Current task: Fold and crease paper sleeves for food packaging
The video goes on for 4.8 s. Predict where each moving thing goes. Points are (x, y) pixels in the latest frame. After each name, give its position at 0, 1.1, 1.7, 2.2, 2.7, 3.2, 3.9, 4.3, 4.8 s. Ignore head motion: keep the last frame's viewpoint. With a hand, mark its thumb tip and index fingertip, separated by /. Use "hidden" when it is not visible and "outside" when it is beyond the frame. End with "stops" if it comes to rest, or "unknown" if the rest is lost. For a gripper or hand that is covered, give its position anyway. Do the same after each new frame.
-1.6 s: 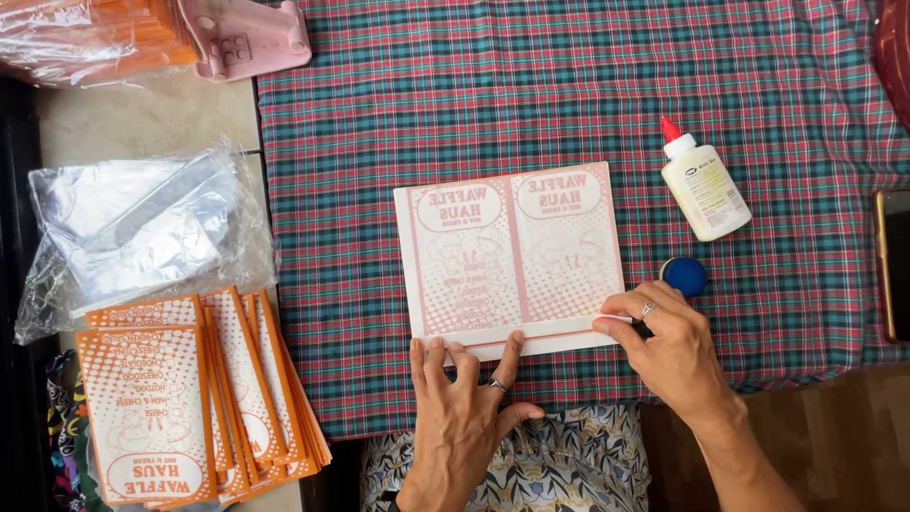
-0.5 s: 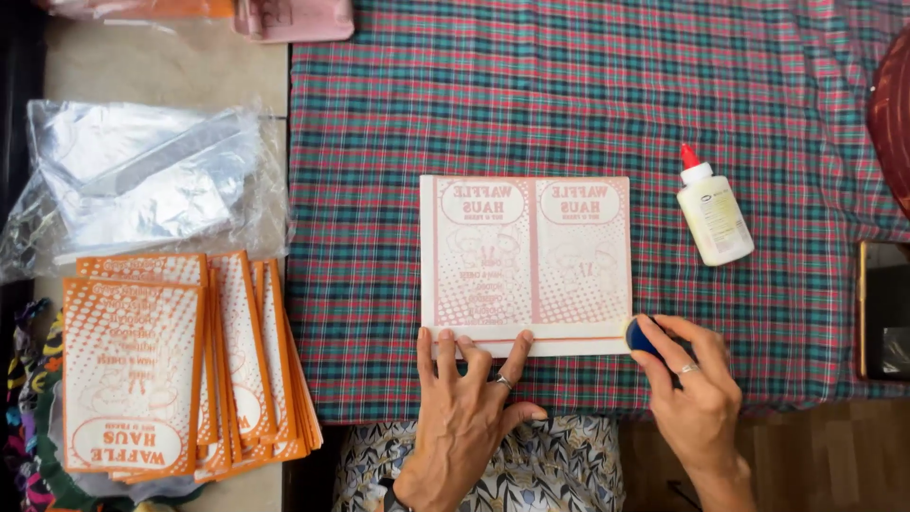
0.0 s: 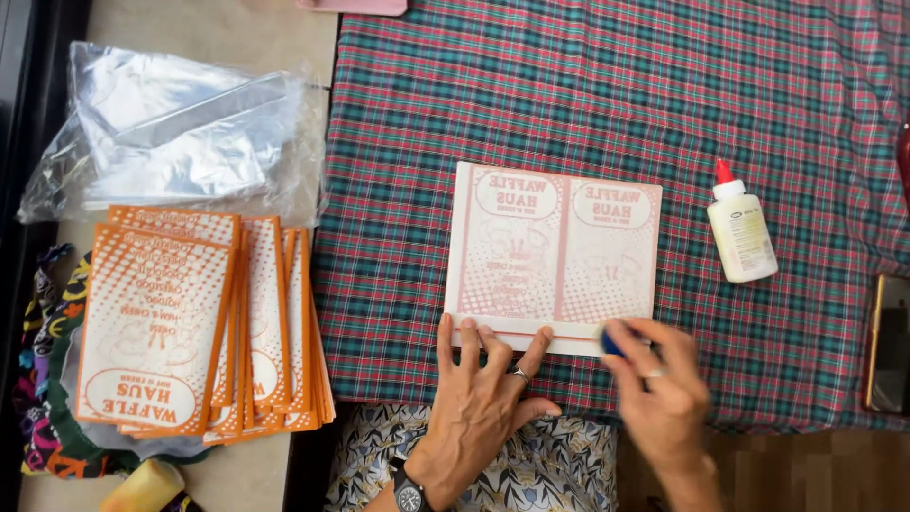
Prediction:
orange and white Waffle Haus paper sleeve: (557, 256) (553, 255) (555, 255) (555, 257) (556, 256) (554, 255) (526, 244) (536, 242) (538, 250)
small round jar with blue lid: (614, 341) hidden (432, 314) (413, 311) (394, 307) stops
left hand: (560, 411)/(550, 328) (530, 370)/(544, 342) (426, 345)/(438, 314) (414, 322)/(418, 299) (456, 327)/(446, 337) (461, 316)/(456, 325) (523, 330)/(534, 309) (551, 346)/(530, 323) (549, 339)/(562, 332)
right hand: (608, 352)/(613, 324) (559, 344)/(549, 336) (555, 344)/(550, 337) (556, 344)/(548, 337) (541, 348)/(545, 334) (502, 313)/(508, 332) (610, 335)/(604, 318) (598, 345)/(600, 337) (602, 351)/(614, 324)

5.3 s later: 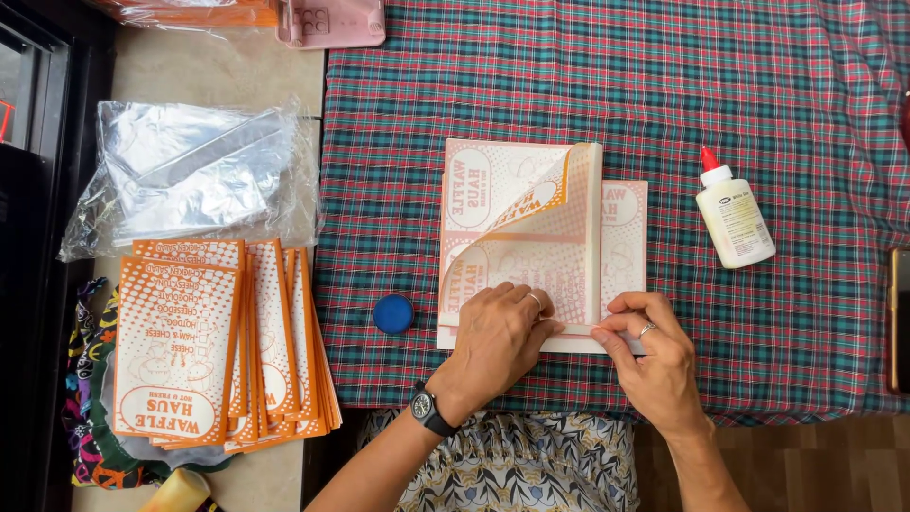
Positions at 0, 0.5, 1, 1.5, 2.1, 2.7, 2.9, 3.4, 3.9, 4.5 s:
small round jar with blue lid: (392, 314) (392, 314) (392, 314) (392, 314) (392, 314) (392, 314) (392, 314) (347, 326) (510, 327) (426, 325)
left hand: (559, 322)/(540, 317) (556, 319)/(542, 314) (553, 320)/(546, 307) (487, 327)/(464, 322) (463, 316)/(446, 322) (407, 328)/(445, 307) (406, 316)/(416, 324) (371, 329)/(354, 292) (519, 339)/(526, 307) (440, 335)/(441, 300)
right hand: (597, 329)/(603, 328) (591, 331)/(603, 330) (598, 362)/(589, 349) (575, 366)/(562, 340) (565, 359)/(542, 334) stops

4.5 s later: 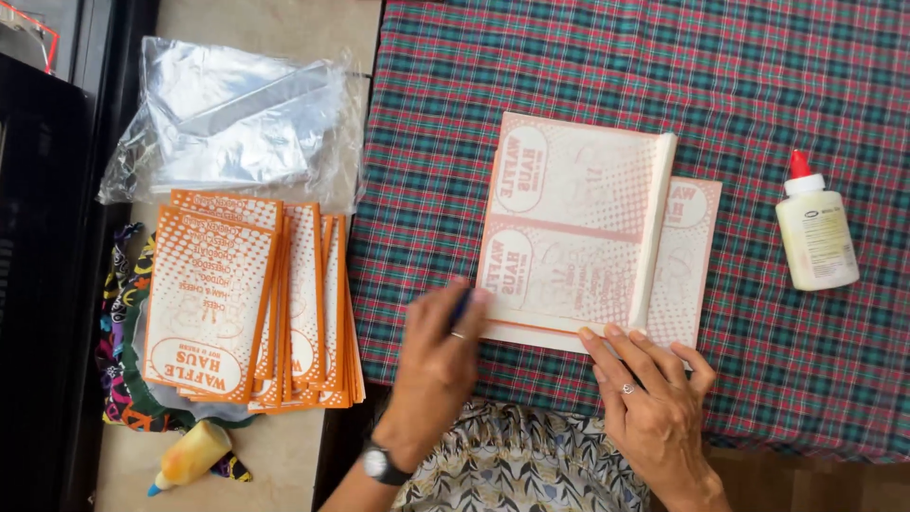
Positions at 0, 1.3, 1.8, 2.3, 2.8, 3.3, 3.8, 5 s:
orange and white Waffle Haus paper sleeve: (576, 229) (570, 228) (574, 229) (573, 230) (555, 244) (558, 251) (555, 276) (529, 347)
small round jar with blue lid: (461, 309) (553, 340) (609, 346) (664, 352) (638, 296) (712, 128) (725, 218) (725, 218)
left hand: (473, 320)/(481, 286) (554, 362)/(590, 324) (569, 371)/(557, 329) (562, 366)/(554, 329) (598, 384)/(600, 343) (599, 364)/(615, 354) (617, 399)/(645, 374) (632, 361)/(644, 326)
right hand: (601, 366)/(588, 335) (612, 368)/(613, 325) (606, 352)/(621, 336) (641, 351)/(662, 338) (607, 307)/(637, 279) (681, 124)/(718, 119) (665, 282)/(650, 301) (625, 363)/(621, 331)

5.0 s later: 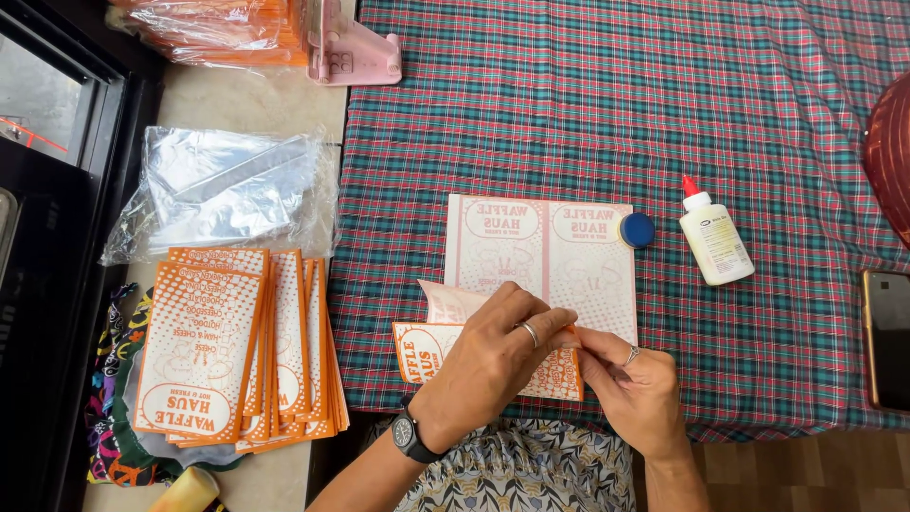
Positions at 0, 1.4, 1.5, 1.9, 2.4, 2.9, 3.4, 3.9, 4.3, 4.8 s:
orange and white Waffle Haus paper sleeve: (491, 348) (523, 360) (515, 352) (564, 254) (547, 275) stops
small round jar with blue lid: (637, 229) (637, 229) (637, 229) (637, 229) (637, 229) (637, 229) (637, 229) (621, 252) (622, 261) (641, 330)
left hand: (568, 340)/(571, 310) (540, 336)/(538, 324) (548, 328)/(554, 312) (511, 331)/(519, 322) (507, 350)/(511, 329) (500, 342)/(511, 330) (510, 327)/(516, 321) (507, 325)/(521, 302) stops
right hand: (575, 358)/(568, 331) (604, 400)/(628, 363) (598, 381)/(619, 347) (601, 341)/(606, 337) (577, 354)/(567, 346) (579, 352)/(567, 346) (586, 338)/(580, 321) (595, 287)/(601, 274) (609, 275)/(627, 266) (622, 338)/(637, 314)

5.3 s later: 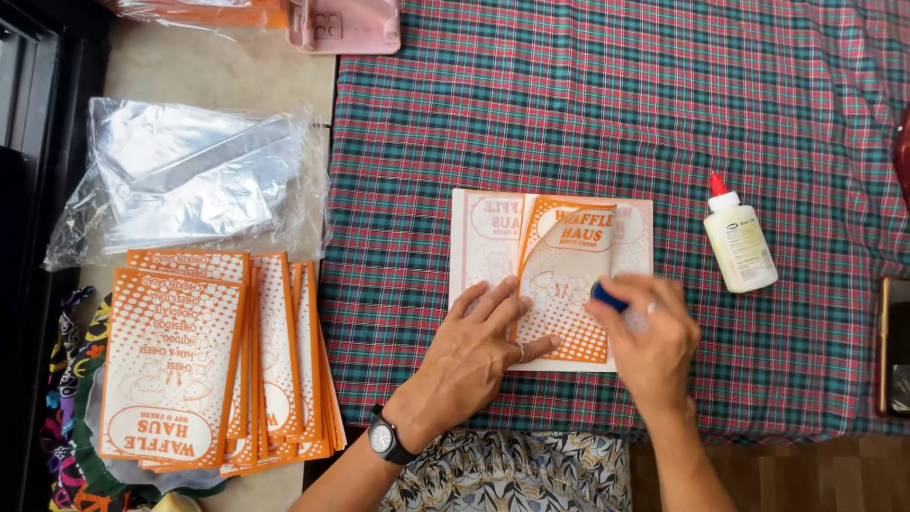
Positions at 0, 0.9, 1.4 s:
small round jar with blue lid: (609, 296) (672, 349) (693, 347)
left hand: (516, 340)/(558, 343) (511, 336)/(534, 302) (506, 372)/(540, 360)
right hand: (586, 303)/(604, 286) (651, 352)/(668, 330) (678, 345)/(691, 329)

